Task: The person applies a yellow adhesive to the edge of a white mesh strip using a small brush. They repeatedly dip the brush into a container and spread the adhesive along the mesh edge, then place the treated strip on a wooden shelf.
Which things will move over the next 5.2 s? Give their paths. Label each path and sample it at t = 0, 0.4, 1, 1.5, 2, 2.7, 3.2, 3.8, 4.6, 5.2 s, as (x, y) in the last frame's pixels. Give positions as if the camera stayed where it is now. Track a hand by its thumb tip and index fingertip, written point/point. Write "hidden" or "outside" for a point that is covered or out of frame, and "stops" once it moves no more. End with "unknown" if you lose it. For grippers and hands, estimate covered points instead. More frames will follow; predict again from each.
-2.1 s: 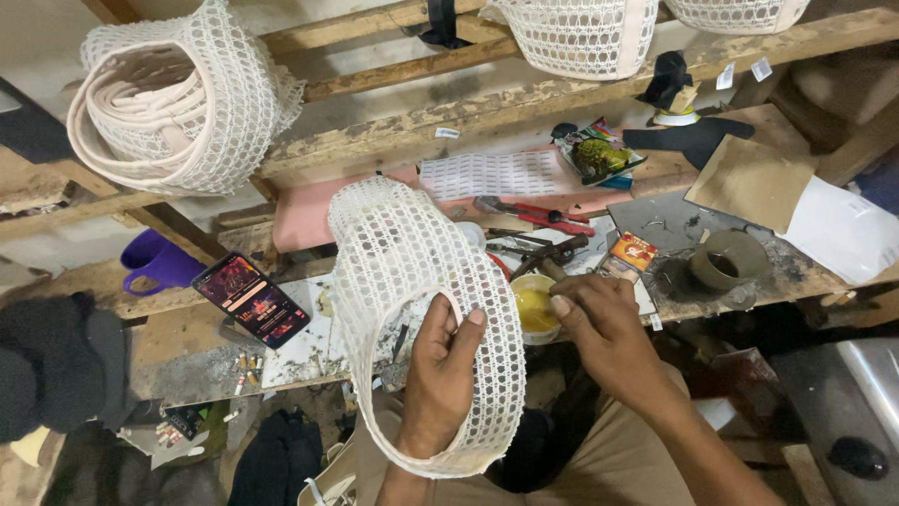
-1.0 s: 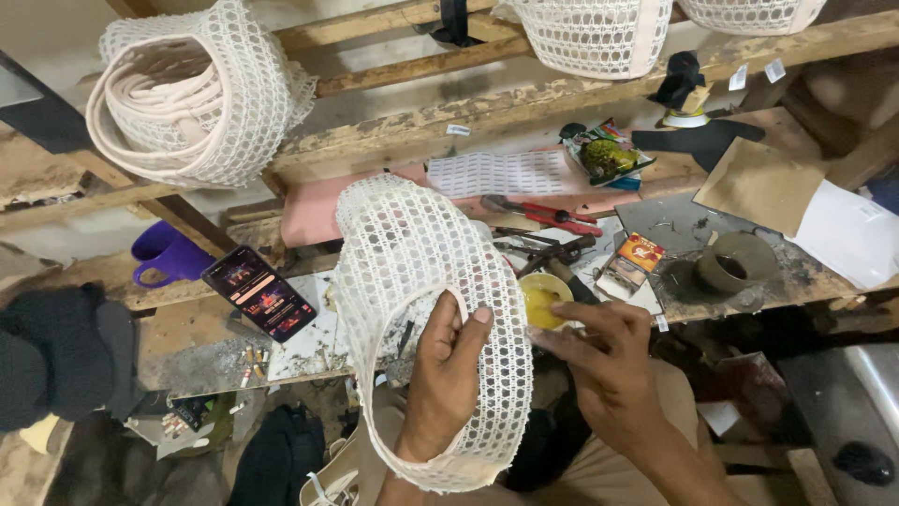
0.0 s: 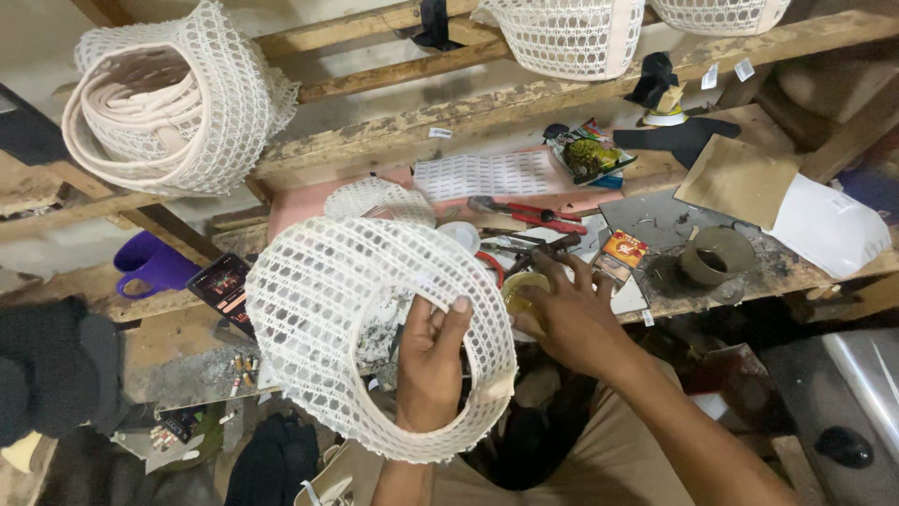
white mesh strip loop: (368, 323) (385, 296) (425, 279) (402, 301) (378, 326) (446, 320) (417, 330) (406, 310) (418, 234) (518, 85)
left hand: (464, 304)/(468, 275) (465, 298)/(471, 277) (481, 301)/(494, 287) (471, 302)/(483, 278) (462, 317)/(467, 299) (474, 311)/(462, 301) (451, 292)/(432, 268) (454, 296)/(459, 273) (486, 266)/(498, 246) (427, 238)/(447, 224)
right hand: (516, 327)/(518, 295) (521, 305)/(531, 293) (555, 300)/(528, 259) (552, 320)/(517, 303) (513, 337)/(511, 319) (549, 317)/(511, 286) (545, 351)/(512, 349) (536, 383)/(503, 390) (485, 394)/(615, 266) (567, 306)/(665, 222)

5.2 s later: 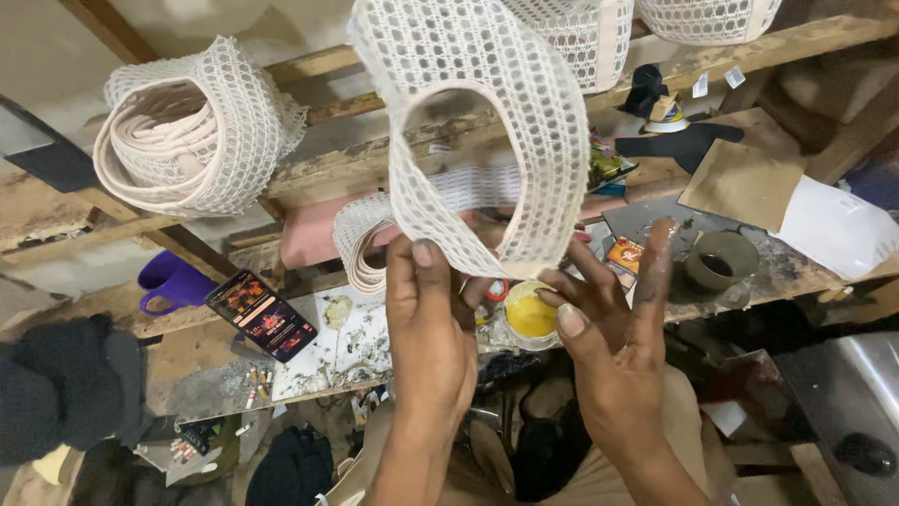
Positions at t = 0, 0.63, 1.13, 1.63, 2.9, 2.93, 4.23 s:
white mesh strip loop: (492, 112) (403, 97) stops
large roll of white mesh strips: (197, 129) (197, 129) (197, 129) (197, 129) (174, 257) (226, 277) (509, 194)
small roll of white mesh strips: (365, 242) (365, 242) (379, 245) (389, 254) (379, 235) stops
left hand: (426, 250)/(447, 236) (401, 147)/(377, 136) (394, 270)/(335, 268) (367, 282)/(343, 282) (232, 373)/(201, 307) (242, 394)/(219, 321) (368, 292)/(327, 285)
right hand: (564, 313)/(657, 228) (527, 316)/(546, 253) (537, 324)/(554, 266) (523, 336)/(531, 282) (568, 318)/(603, 261) (577, 313)/(619, 257) (519, 343)/(533, 285)

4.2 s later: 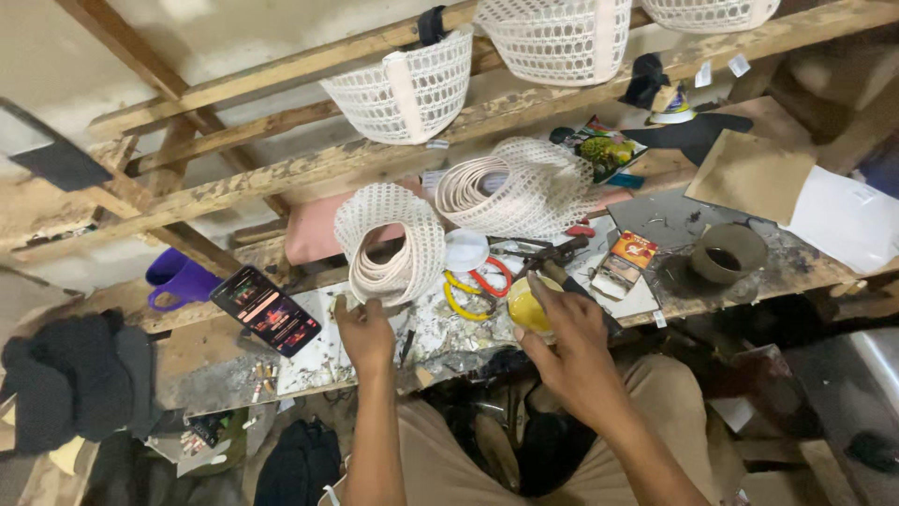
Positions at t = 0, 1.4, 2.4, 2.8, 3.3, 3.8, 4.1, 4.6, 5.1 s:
white mesh strip loop: hidden (487, 408) (433, 387) (510, 322) (443, 339) (431, 318) (409, 321) (462, 315) (506, 329)
left hand: (371, 287)/(330, 280) (500, 368)/(490, 343) (467, 319)/(462, 296) (481, 304)/(474, 271) (489, 295)/(486, 275) (500, 298)/(495, 275) (495, 305)/(492, 283) (499, 320)/(492, 288) (496, 329)/(491, 295)
right hand: (519, 337)/(534, 279) (520, 331)/(526, 299) (528, 325)/(530, 308) (551, 330)/(551, 315) (561, 330)/(561, 321) (555, 331)/(559, 323) (549, 331)/(556, 321) (564, 332)/(553, 304) (569, 339)/(534, 324)

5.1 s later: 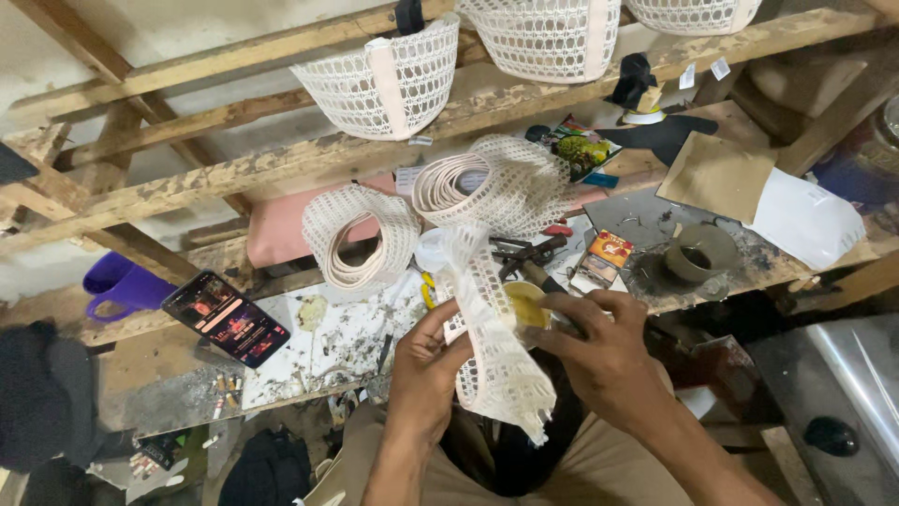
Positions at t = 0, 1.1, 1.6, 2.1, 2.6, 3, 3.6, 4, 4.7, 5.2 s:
white mesh strip loop: (492, 335) (449, 379) (450, 382) (402, 361) (443, 395) (434, 390) (453, 386) (457, 393) (436, 393) (432, 391)
left hand: (481, 335)/(475, 299) (471, 322)/(457, 296) (466, 332)/(445, 300) (465, 340)/(448, 301) (476, 343)/(461, 294) (471, 342)/(455, 295) (462, 325)/(438, 287) (468, 324)/(445, 284) (455, 345)/(432, 308) (453, 348)/(435, 310)
right hand: (556, 343)/(522, 330) (553, 350)/(509, 331) (516, 351)/(523, 301) (526, 317)/(533, 306) (543, 353)/(507, 320) (553, 340)/(516, 329) (556, 351)/(513, 340) (549, 348)/(508, 319) (523, 333)/(517, 292) (516, 324)/(519, 314)

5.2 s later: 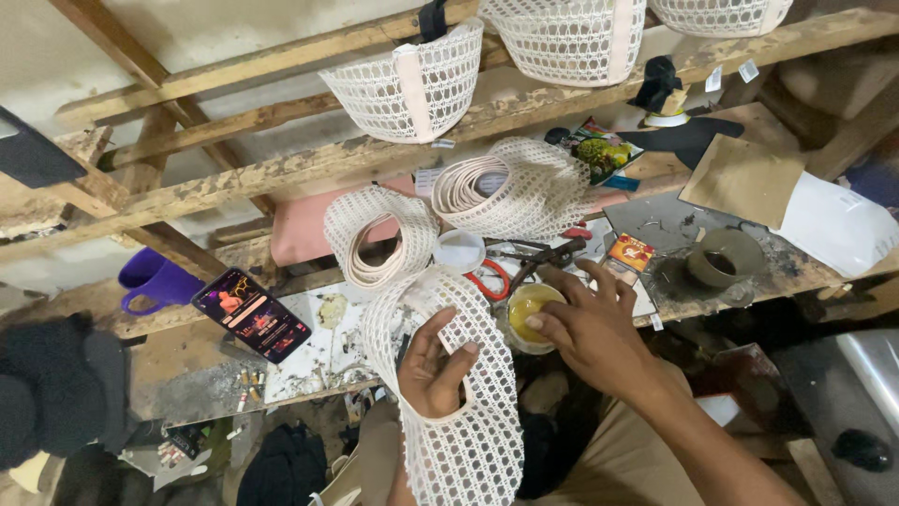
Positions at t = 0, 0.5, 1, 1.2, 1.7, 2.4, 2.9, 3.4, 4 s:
white mesh strip loop: (449, 391) (480, 368) (467, 373) (470, 370) (472, 376) (467, 370) (437, 366) (449, 362) (474, 366)
left hand: (470, 349)/(453, 310) (504, 346)/(487, 295) (496, 340)/(476, 294) (500, 332)/(481, 289) (500, 332)/(479, 285) (484, 315)/(456, 295) (459, 341)/(455, 321) (473, 332)/(475, 315) (505, 339)/(510, 315)
right hand: (534, 326)/(537, 316) (576, 330)/(542, 287) (584, 365)/(539, 332) (576, 350)/(543, 316) (582, 345)/(546, 325) (540, 378)/(552, 310) (542, 351)/(535, 314) (549, 324)/(548, 318) (573, 357)/(530, 321)

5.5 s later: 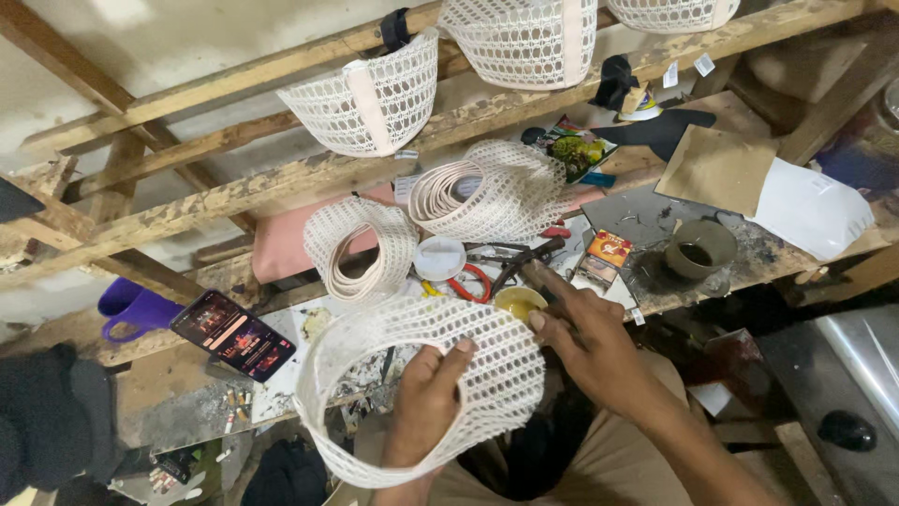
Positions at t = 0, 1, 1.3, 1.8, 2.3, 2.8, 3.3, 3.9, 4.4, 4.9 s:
white mesh strip loop: (428, 379) (450, 397) (421, 399) (417, 331) (418, 335) (388, 337) (382, 339) (406, 351) (391, 355) (390, 354)
left hand: (463, 341)/(482, 338) (483, 364)/(500, 352) (461, 357)/(477, 343) (455, 292)/(473, 278) (470, 301)/(486, 286) (451, 299)/(463, 279) (456, 309)/(466, 283) (475, 340)/(491, 316) (463, 337)/(478, 310) (455, 318)/(465, 293)
right hand: (537, 327)/(536, 271) (559, 341)/(514, 330) (568, 334)/(523, 326) (558, 285)/(525, 258) (518, 309)/(526, 244) (489, 363)/(498, 332) (518, 336)/(528, 326) (560, 320)/(540, 293) (571, 334)/(522, 320) (562, 332)/(521, 299)

